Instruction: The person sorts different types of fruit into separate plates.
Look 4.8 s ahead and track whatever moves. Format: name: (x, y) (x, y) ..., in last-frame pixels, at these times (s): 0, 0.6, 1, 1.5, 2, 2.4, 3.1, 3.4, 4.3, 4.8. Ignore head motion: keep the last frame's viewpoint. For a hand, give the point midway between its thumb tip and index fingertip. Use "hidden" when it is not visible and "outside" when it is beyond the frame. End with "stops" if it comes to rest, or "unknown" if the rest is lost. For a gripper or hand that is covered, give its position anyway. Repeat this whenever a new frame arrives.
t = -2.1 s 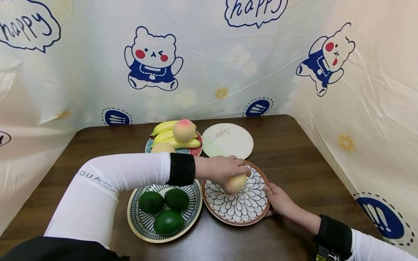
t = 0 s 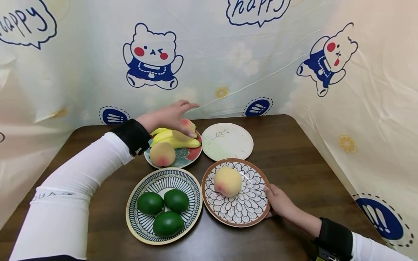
yellow-pink peach: (187, 128) (187, 130) (186, 132) (187, 131) (186, 132) (184, 120) (204, 108) (224, 117) (253, 161) (251, 185)
left hand: (195, 120) (193, 128) (191, 134) (189, 133) (188, 133) (187, 121) (209, 110) (229, 120) (257, 170) (255, 193)

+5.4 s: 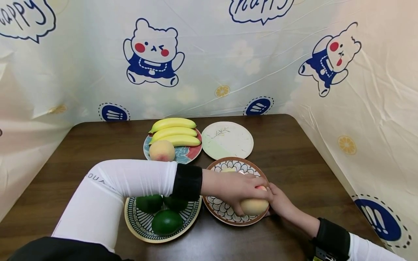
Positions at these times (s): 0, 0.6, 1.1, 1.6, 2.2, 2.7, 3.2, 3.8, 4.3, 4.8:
yellow-pink peach: (253, 201) (240, 205) (238, 202) stops
yellow-pink peach: (162, 152) (162, 152) (162, 152) (162, 152) (162, 154) (163, 154) (164, 151) (166, 132) (175, 123) (195, 126)
left hand: (257, 210) (243, 214) (244, 206) (181, 146) (166, 156) (170, 157) (169, 153) (171, 134) (182, 125) (203, 128)

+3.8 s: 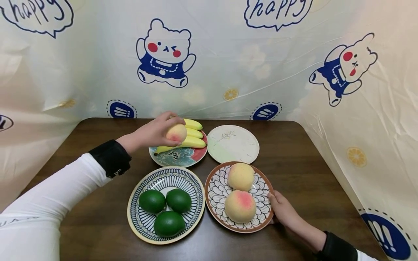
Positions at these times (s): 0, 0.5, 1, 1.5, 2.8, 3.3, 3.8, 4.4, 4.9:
yellow-pink peach: (174, 133) (185, 124) (206, 128) (232, 161) (225, 185) stops
left hand: (179, 135) (191, 126) (213, 131) (239, 169) (231, 192) (226, 193) (226, 194) (231, 196) (227, 170)
right hand: (266, 197) (266, 197) (266, 197) (266, 198) (266, 197) (266, 197) (265, 196) (265, 196) (269, 183)

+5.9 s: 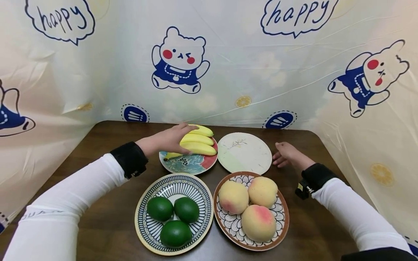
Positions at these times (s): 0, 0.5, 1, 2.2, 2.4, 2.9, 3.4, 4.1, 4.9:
yellow banana: (192, 148) (192, 148) (193, 147) (194, 151) (194, 150) (192, 146) (189, 125) (198, 104) (222, 104)
left hand: (193, 141) (192, 150) (192, 150) (195, 152) (194, 152) (193, 149) (190, 126) (199, 106) (226, 105)
right hand: (278, 145) (272, 145) (267, 148) stops

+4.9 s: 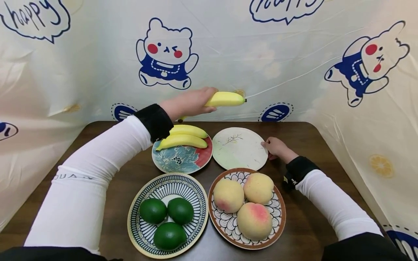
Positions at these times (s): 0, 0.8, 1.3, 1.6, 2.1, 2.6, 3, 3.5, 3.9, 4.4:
yellow banana: (213, 100) (236, 128) (240, 148) (239, 152) stops
left hand: (216, 101) (241, 130) (241, 149) (241, 152) (242, 154) (240, 141) (208, 120) (191, 122) (183, 131) (180, 141)

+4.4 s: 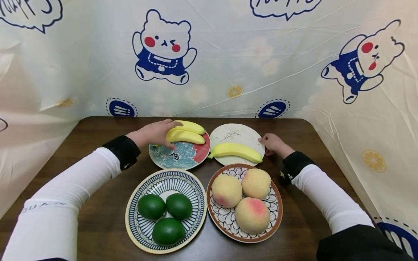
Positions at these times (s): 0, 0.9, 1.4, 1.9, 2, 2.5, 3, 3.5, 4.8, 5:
yellow banana: (180, 136) (183, 141) (182, 142) (180, 129) (180, 124) (185, 101) (204, 97) (223, 99) (238, 131) (238, 132)
left hand: (177, 137) (183, 142) (181, 144) (179, 130) (178, 124) (184, 102) (205, 100) (225, 101) (236, 132) (236, 134)

